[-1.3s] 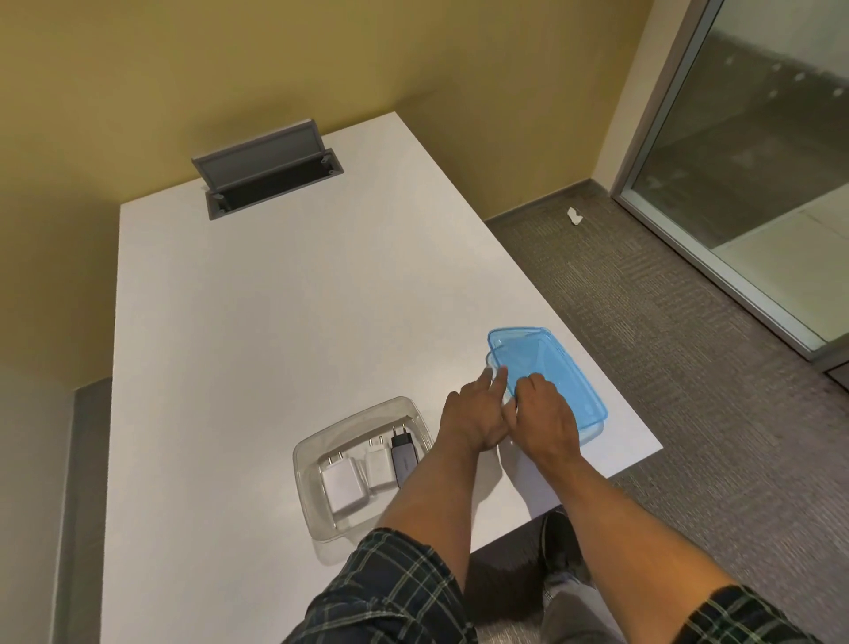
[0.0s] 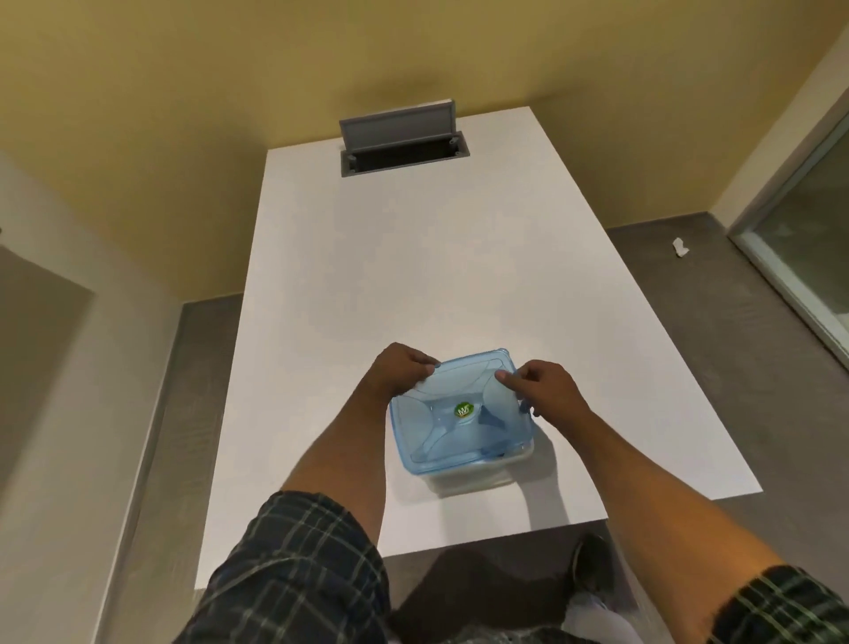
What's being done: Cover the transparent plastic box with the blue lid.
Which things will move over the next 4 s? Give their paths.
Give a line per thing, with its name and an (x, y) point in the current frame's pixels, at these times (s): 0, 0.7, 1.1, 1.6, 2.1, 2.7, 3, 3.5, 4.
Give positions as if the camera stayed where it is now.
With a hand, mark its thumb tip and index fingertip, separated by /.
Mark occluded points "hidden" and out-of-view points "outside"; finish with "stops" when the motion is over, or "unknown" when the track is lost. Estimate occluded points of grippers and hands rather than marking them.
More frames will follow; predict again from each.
left hand: (429, 373)/(433, 369) (415, 393)/(402, 387) (420, 392)/(405, 398) (421, 391)/(388, 409) (421, 391)/(396, 415) (416, 448)/(413, 410) (415, 454)/(411, 404) (410, 455)/(400, 381) (415, 454)/(401, 384)
right hand: (499, 375)/(517, 391) (501, 380)/(526, 388) (507, 387)/(524, 404) (504, 385)/(528, 407) (512, 444)/(533, 434) (520, 457)/(539, 446) (517, 454)/(540, 449) (504, 371)/(525, 395) (502, 367)/(525, 384)

